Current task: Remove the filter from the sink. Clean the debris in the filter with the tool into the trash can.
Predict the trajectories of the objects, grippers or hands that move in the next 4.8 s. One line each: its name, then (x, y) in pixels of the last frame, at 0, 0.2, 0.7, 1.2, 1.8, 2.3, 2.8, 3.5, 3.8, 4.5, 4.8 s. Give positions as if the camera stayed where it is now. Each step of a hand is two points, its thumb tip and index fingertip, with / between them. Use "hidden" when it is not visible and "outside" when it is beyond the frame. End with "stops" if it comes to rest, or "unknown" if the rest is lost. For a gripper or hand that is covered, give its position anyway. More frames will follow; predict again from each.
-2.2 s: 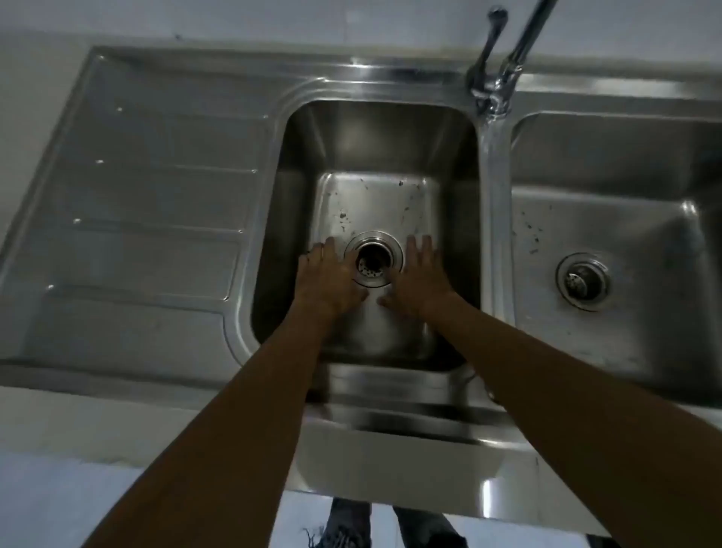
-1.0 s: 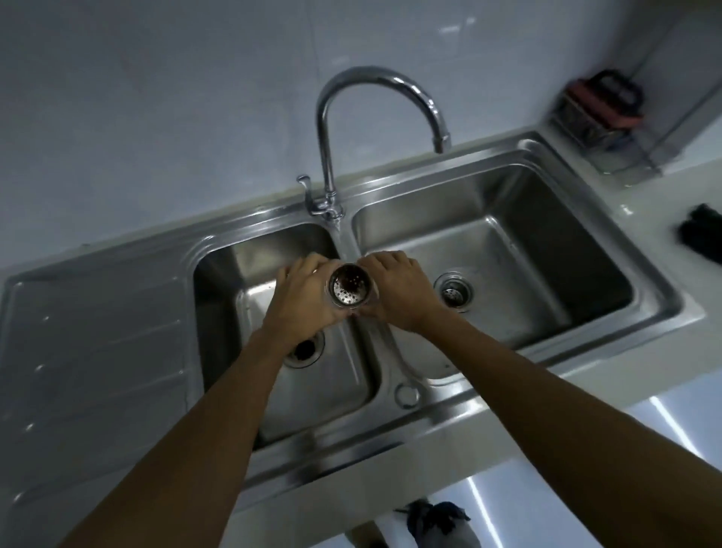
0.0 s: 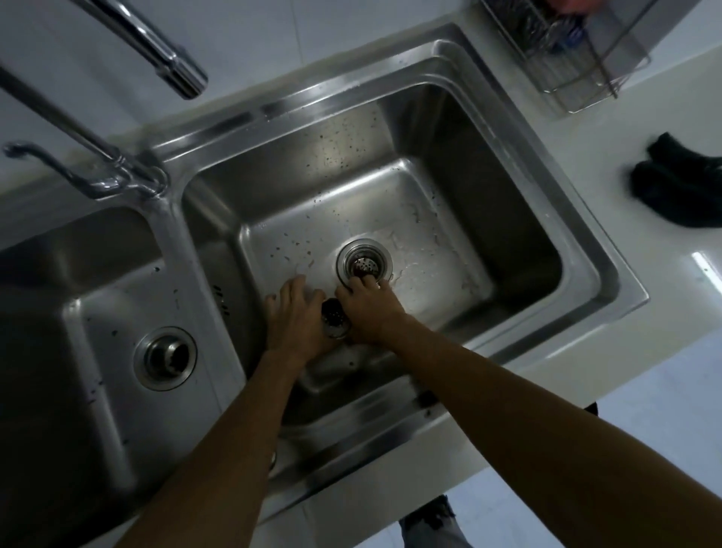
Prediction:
perforated steel sink filter cup: (333, 316) (336, 318) (336, 318) (336, 318) (336, 318) (336, 318) (336, 318) (336, 318) (336, 318) (341, 319) (421, 299)
perforated steel sink filter cup: (364, 264) (364, 264) (364, 264) (379, 271) (391, 298) (391, 298) (398, 298) stops
thin red cleaning tool: (605, 73) (605, 73) (605, 73) (605, 73) (605, 73) (605, 73) (605, 73) (605, 51) (613, 61) (433, 317) (548, 316)
left hand: (347, 335)/(323, 293) (354, 315)/(325, 263) (373, 302)/(347, 241) (388, 293)/(372, 247) (400, 317)/(384, 265) (400, 317)/(384, 268) (459, 256)/(435, 196) (573, 174)/(523, 119) (480, 224)/(434, 171) (350, 338)/(332, 296) (427, 331)/(412, 272)
right hand: (347, 335)/(346, 293) (368, 312)/(362, 262) (372, 290)/(373, 269) (384, 292)/(383, 245) (397, 316)/(393, 262) (399, 318)/(394, 266) (473, 249)/(478, 198) (610, 91)/(606, 59) (616, 108)/(614, 71) (430, 323)/(422, 306) (577, 323)/(558, 310)

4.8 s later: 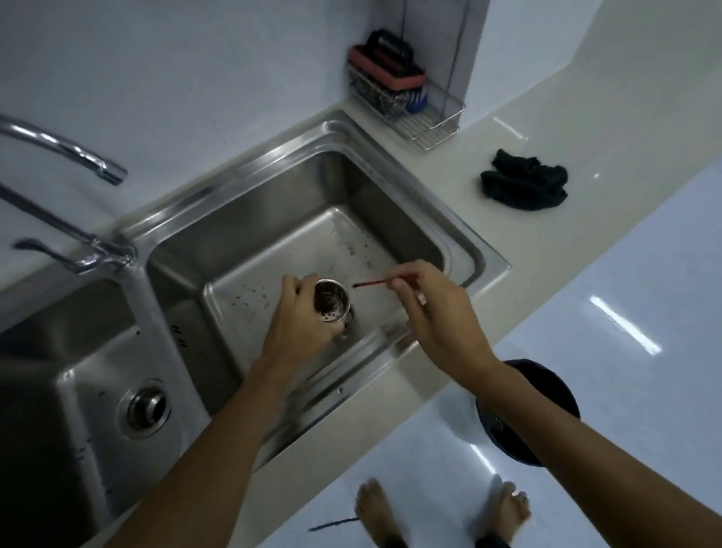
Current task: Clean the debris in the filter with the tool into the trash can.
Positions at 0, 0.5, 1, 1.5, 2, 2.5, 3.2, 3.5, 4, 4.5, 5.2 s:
perforated steel sink filter cup: (329, 302) (637, 308) (581, 379) (534, 398) (549, 403) (538, 406) (535, 409) (536, 412) (546, 415) (545, 418) (535, 404)
thin red cleaning tool: (386, 281) (675, 325) (594, 396) (547, 412) (553, 411) (554, 417) (557, 425) (557, 429) (558, 434) (563, 434) (575, 425)
left hand: (342, 328)/(322, 283) (649, 337)/(602, 273) (588, 401)/(566, 361) (532, 418)/(523, 379) (550, 422)/(538, 379) (532, 424)/(530, 386) (533, 426)/(531, 396) (535, 426)/(529, 398) (546, 427)/(536, 401) (542, 432)/(537, 407) (531, 424)/(528, 382)
right hand: (398, 279)/(390, 275) (721, 331)/(697, 323) (607, 405)/(601, 395) (557, 421)/(553, 413) (563, 419)/(560, 410) (563, 425)/(559, 417) (569, 430)/(564, 424) (570, 435)/(564, 431) (572, 439)/(567, 435) (574, 439)/(569, 435) (589, 432)/(585, 427)

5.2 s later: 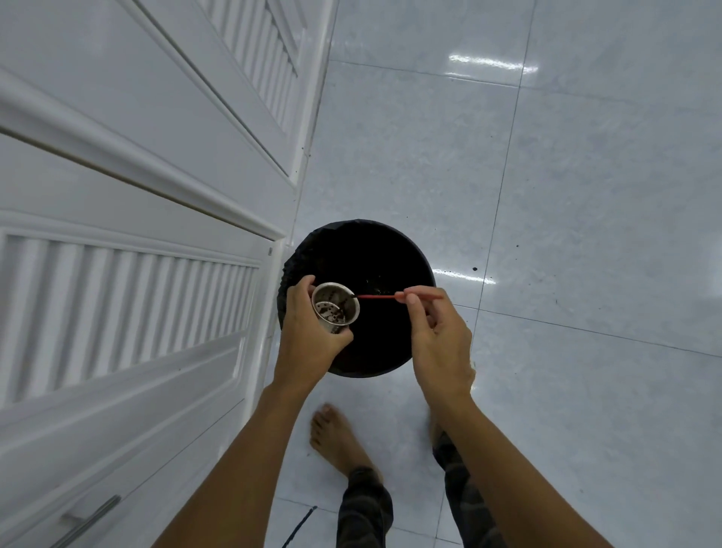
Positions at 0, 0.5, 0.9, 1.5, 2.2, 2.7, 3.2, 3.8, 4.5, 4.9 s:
perforated steel sink filter cup: (334, 306) (334, 302) (338, 307) (337, 301) (338, 316) (326, 309) hidden hidden outside outside
thin red cleaning tool: (395, 296) (368, 304) (366, 309) (361, 314) (379, 309) (397, 292) hidden hidden hidden hidden
left hand: (352, 332)/(314, 276) (352, 329)/(316, 275) (356, 334)/(319, 279) (357, 322)/(315, 274) (351, 340)/(325, 295) (348, 327)/(306, 280) unknown
right hand: (413, 296)/(405, 292) (380, 302)/(377, 292) (380, 314)/(377, 302) (374, 319)/(371, 306) (394, 307)/(389, 303) (412, 290)/(405, 285) unknown

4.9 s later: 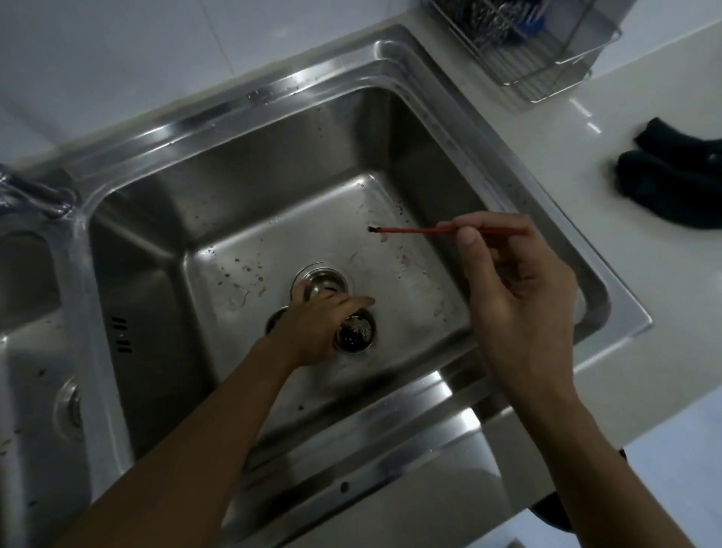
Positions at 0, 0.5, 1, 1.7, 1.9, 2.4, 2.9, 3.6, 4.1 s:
perforated steel sink filter cup: (354, 330) (359, 335) (438, 280) outside (645, 467) (603, 464) (603, 463) (606, 462) (593, 459)
thin red cleaning tool: (447, 230) (529, 248) outside outside outside (658, 508) (648, 515) (649, 506) (644, 515)
left hand: (339, 338)/(369, 294) (356, 367)/(358, 297) (455, 322)/(435, 246) outside (648, 496)/(652, 446) (603, 486)/(610, 443) (599, 482)/(615, 446) (611, 490)/(618, 446) (598, 484)/(602, 440)
right hand: (474, 232)/(459, 219) (555, 253)/(540, 241) outside outside outside (666, 519)/(661, 506) (659, 528)/(652, 515) (658, 519)/(653, 504) (651, 526)/(651, 517)

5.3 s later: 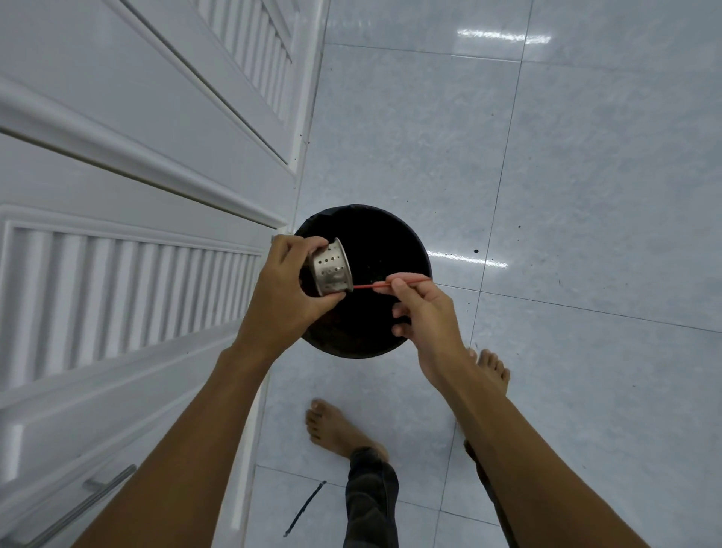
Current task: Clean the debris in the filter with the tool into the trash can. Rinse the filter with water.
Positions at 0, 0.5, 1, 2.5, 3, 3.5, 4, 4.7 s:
perforated steel sink filter cup: (331, 269) (329, 282) (309, 286) outside outside outside stops
thin red cleaning tool: (382, 285) (388, 280) (402, 279) outside hidden hidden hidden hidden
left hand: (342, 297)/(326, 244) (344, 306)/(319, 255) (335, 309)/(290, 267) outside unknown
right hand: (397, 284)/(388, 280) (401, 277)/(395, 275) (418, 279)/(410, 274) unknown

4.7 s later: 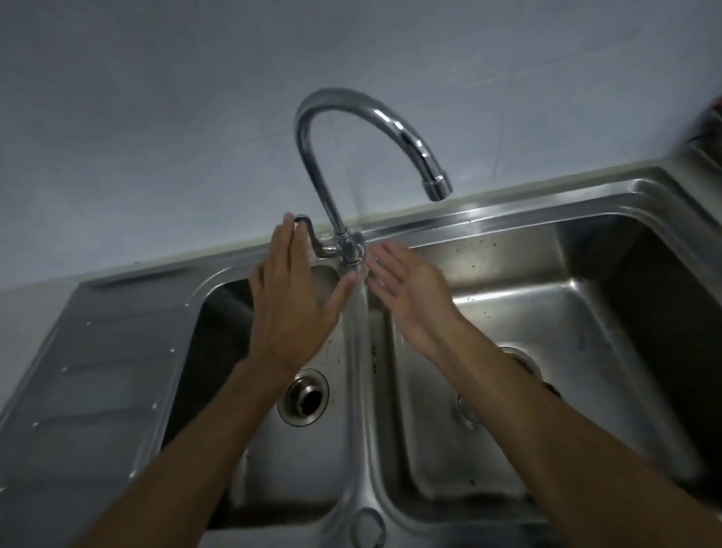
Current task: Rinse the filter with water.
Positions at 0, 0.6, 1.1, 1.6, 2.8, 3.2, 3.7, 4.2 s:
perforated steel sink filter cup: (465, 407) (465, 407) (465, 407) (465, 407) (465, 407) (465, 407) (465, 407) (482, 381)
perforated steel sink filter cup: (551, 391) (551, 391) (533, 400) (502, 372) (507, 371) (540, 381) (526, 417) (533, 423)
left hand: (352, 272)/(298, 221) (321, 243)/(307, 207) (421, 329)/(404, 301) stops
right hand: (385, 252)/(376, 246) (341, 263)/(344, 244) (535, 431)/(546, 370) (492, 397)/(505, 351) (507, 394)/(516, 349) (536, 416)/(541, 361) (528, 470)/(521, 398) (473, 403)/(485, 356)

